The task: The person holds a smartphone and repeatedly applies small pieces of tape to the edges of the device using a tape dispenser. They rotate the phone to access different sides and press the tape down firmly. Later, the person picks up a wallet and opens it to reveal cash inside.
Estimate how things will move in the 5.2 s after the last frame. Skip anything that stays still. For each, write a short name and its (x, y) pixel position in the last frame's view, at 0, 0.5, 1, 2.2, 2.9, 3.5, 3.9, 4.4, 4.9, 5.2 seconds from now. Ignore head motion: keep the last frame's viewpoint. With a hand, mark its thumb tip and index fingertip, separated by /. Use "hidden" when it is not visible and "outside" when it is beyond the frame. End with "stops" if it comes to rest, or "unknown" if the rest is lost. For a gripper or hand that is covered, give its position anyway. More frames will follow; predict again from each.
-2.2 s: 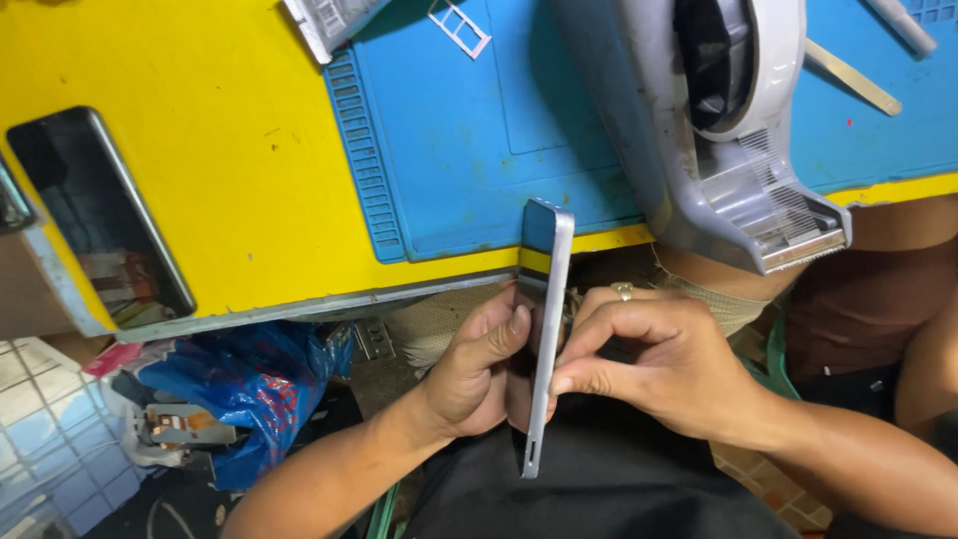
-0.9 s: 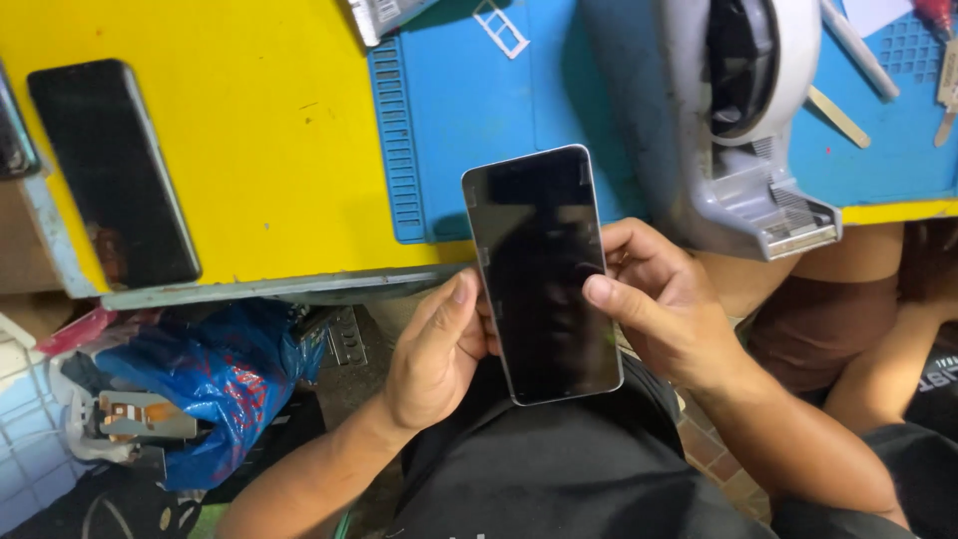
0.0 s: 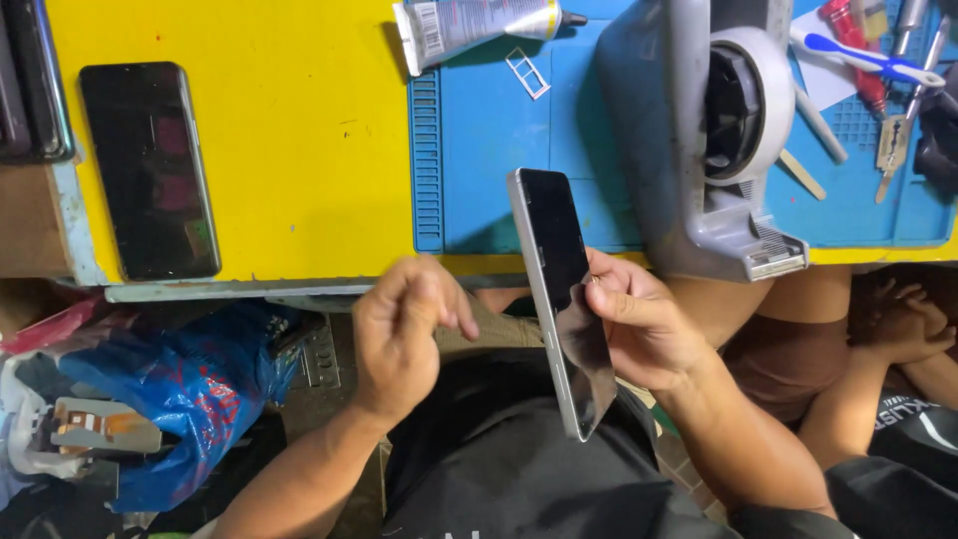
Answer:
silver-edged smartphone: (563, 304) (459, 255) (500, 319) (585, 345) (600, 360) (578, 359) (570, 363) (574, 358) stops
small piece of clear tape: hidden hidden hidden (769, 268) (753, 292) (751, 285) (729, 297) (640, 353) (629, 350) (628, 353)
right hand: (585, 284)/(554, 263) (480, 323)/(483, 333) (560, 420)/(537, 359) (773, 279)/(780, 268) (758, 300)/(750, 297) (757, 285)/(760, 272) (726, 294)/(723, 298) (653, 357)/(657, 364) (634, 356)/(640, 362) (632, 355)/(636, 364)

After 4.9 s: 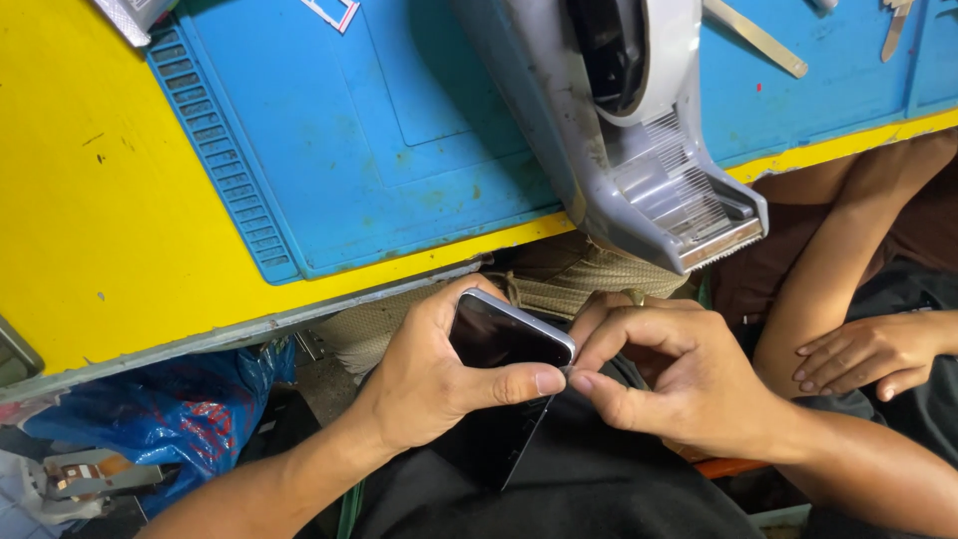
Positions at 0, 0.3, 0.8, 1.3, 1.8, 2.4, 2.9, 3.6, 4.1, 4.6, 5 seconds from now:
silver-edged smartphone: (506, 382) (508, 382) (510, 383) (504, 387) (504, 392) (499, 404) (475, 448) (453, 466) (491, 401) (507, 384) (503, 381)
small piece of clear tape: (567, 371) (567, 373) (568, 372) (565, 376) (563, 374) (551, 369) (500, 391) hidden hidden hidden hidden
left hand: (555, 377)/(508, 343) (556, 380)/(509, 345) (552, 370)/(511, 340) (555, 369)/(507, 339) (535, 366)/(509, 328) (521, 348)/(504, 329) (481, 364)/(529, 353) (456, 429)/(498, 411) (532, 435)/(497, 382) (541, 417)/(501, 365) (541, 415)/(499, 367)
right hand: (572, 380)/(583, 382) (570, 378)/(580, 384) (574, 382)/(581, 384) (570, 386)/(576, 388) (575, 384)/(571, 383) (560, 374)/(552, 371) (512, 429)/(506, 354) (561, 405)/(541, 386) (749, 270)/(740, 148) (698, 252)/(716, 230) (726, 269)/(743, 260)

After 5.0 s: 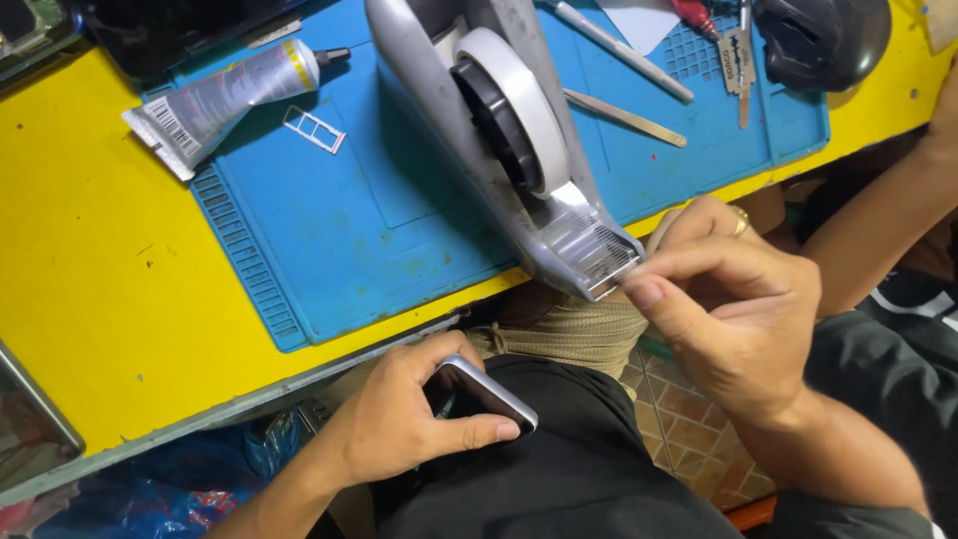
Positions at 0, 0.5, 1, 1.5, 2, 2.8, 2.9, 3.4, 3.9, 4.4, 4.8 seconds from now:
silver-edged smartphone: (479, 404) (477, 406) (464, 430) (464, 438) (461, 451) (466, 449) (468, 448) (465, 446) (452, 441) (413, 462) (401, 473)
small piece of clear tape: (623, 280) (635, 303) (622, 291) (543, 433) (520, 474) (523, 476) (523, 474) (523, 467) (501, 446) (423, 403) hidden
left hand: (514, 430)/(475, 393) (516, 432)/(475, 398) (502, 442)/(473, 407) (507, 468)/(480, 426) (500, 495)/(461, 443) (506, 481)/(467, 443) (508, 476)/(475, 447) (505, 473)/(476, 444) (481, 462)/(467, 426) (407, 420)/(447, 432) (395, 420)/(432, 430)
right hand: (626, 284)/(638, 275) (641, 311)/(636, 311) (626, 282)/(621, 271) (556, 437)/(561, 439) (534, 484)/(542, 477) (532, 484)/(540, 477) (532, 481)/(541, 476) (533, 475)/(539, 473) (509, 448)/(510, 458) (450, 421)/(434, 381) (441, 390)/(439, 379)

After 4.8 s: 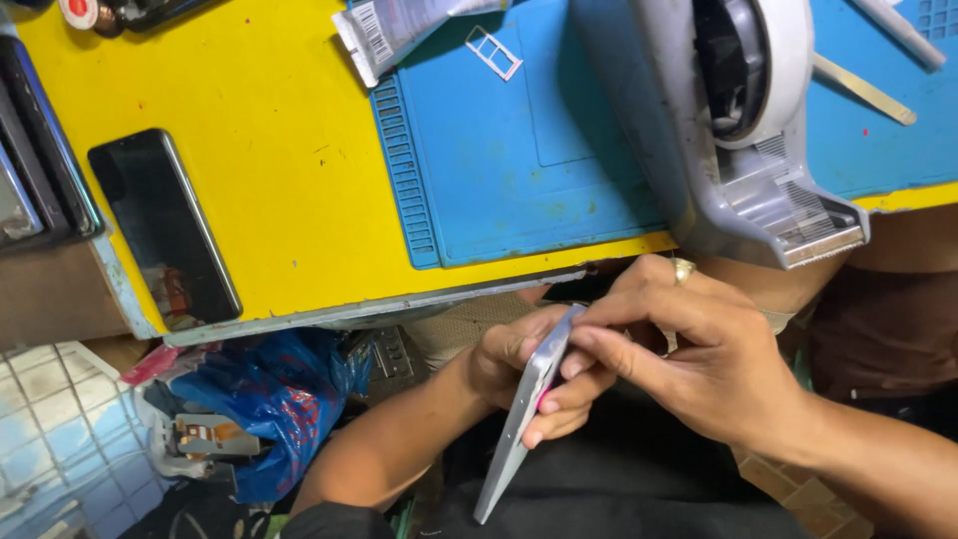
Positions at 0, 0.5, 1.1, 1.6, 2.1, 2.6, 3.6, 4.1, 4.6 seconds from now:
silver-edged smartphone: (528, 407) (518, 285) (498, 262) (525, 303) (530, 324) (519, 311) (606, 341) (625, 324) (604, 312)
white SIM card tray: (494, 52) (494, 52) (494, 52) (494, 52) (494, 52) (494, 52) (495, 117) (495, 157) (502, 279)
left hand: (533, 355)/(565, 375) (427, 209)/(517, 226) (367, 214)/(469, 210) (359, 312)/(489, 224) (350, 336)/(466, 240) (502, 290)/(527, 277) (485, 88)/(497, 93) (459, 165)/(471, 132) (477, 282)/(467, 272)
right hand: (582, 338)/(582, 327) (627, 282)/(498, 279) (611, 226)/(471, 274) (595, 243)/(493, 290) (593, 250)/(510, 323) (583, 275)/(486, 298) (685, 283)/(542, 332) (700, 253)/(570, 385) (678, 254)/(529, 325)

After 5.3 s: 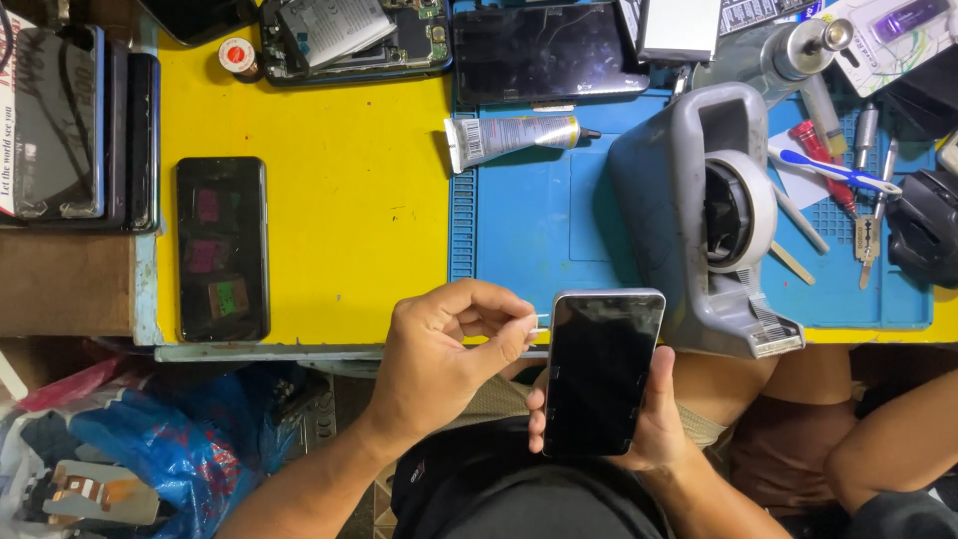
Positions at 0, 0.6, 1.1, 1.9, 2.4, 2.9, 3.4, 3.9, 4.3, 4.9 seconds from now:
silver-edged smartphone: (600, 373) (587, 383) (564, 386) (581, 419) (596, 422) (603, 418) (603, 417) (614, 423) (614, 434) (593, 467)
small piece of clear tape: hidden hidden hidden hidden hidden hidden hidden (789, 367) (764, 370) (646, 464)
left hand: (535, 327)/(529, 319) (533, 331)/(533, 301) (536, 354)/(545, 295) (544, 428)/(539, 410) (599, 411)/(581, 398) (607, 387)/(594, 396) (610, 393)/(596, 400) (620, 406)/(604, 403) (625, 423)/(591, 422) (623, 466)/(580, 454)
right hand: (672, 352)/(541, 365) (652, 343)/(526, 374) (635, 343)/(508, 375) (595, 442)/(597, 416) (643, 455)/(643, 411) (786, 360)/(754, 310) (773, 342)/(784, 331) (795, 381)/(793, 375) (772, 371)/(759, 368) (659, 469)/(671, 477)

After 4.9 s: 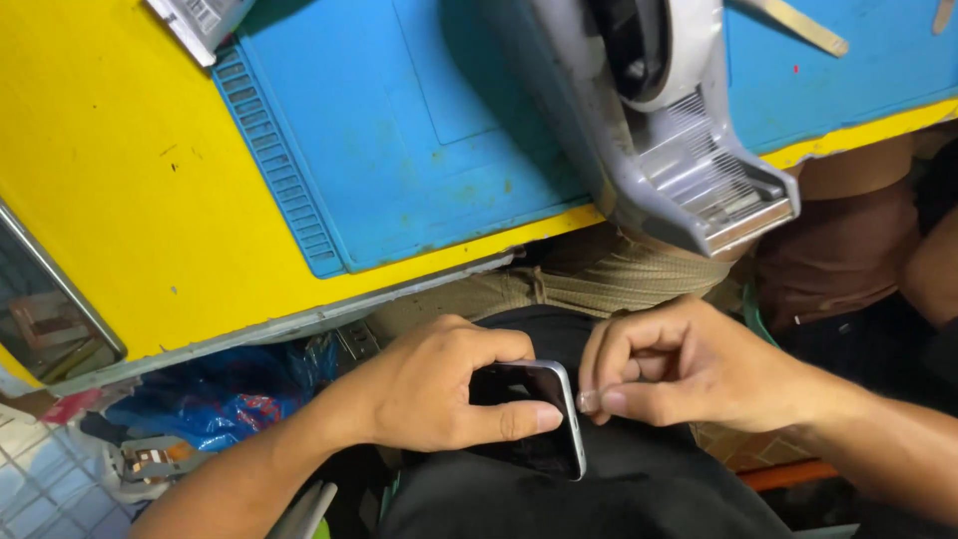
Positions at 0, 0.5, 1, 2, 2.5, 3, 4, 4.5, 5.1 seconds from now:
silver-edged smartphone: (521, 418) (520, 423) (523, 424) (513, 431) (486, 425) (484, 414) (496, 377) (526, 376) (529, 368)
small piece of clear tape: (587, 401) (569, 418) (572, 423) (550, 414) (506, 376) hidden hidden hidden hidden
small piece of clear tape: hidden hidden hidden hidden hidden hidden hidden (770, 242) (737, 251)
left hand: (554, 415)/(511, 399) (554, 440)/(503, 404) (562, 435)/(494, 406) (534, 423)/(504, 408) (487, 388)/(509, 417) (495, 373)/(512, 398) (517, 399)/(487, 355) (552, 385)/(526, 357) (566, 395)/(526, 351)
right hand: (602, 406)/(621, 411) (582, 427)/(599, 430) (582, 429)/(597, 433) (561, 420)/(551, 418) (525, 396)/(510, 343) (613, 399)/(602, 381) (754, 209)/(773, 193) (775, 254)/(774, 253) (748, 263)/(743, 259)

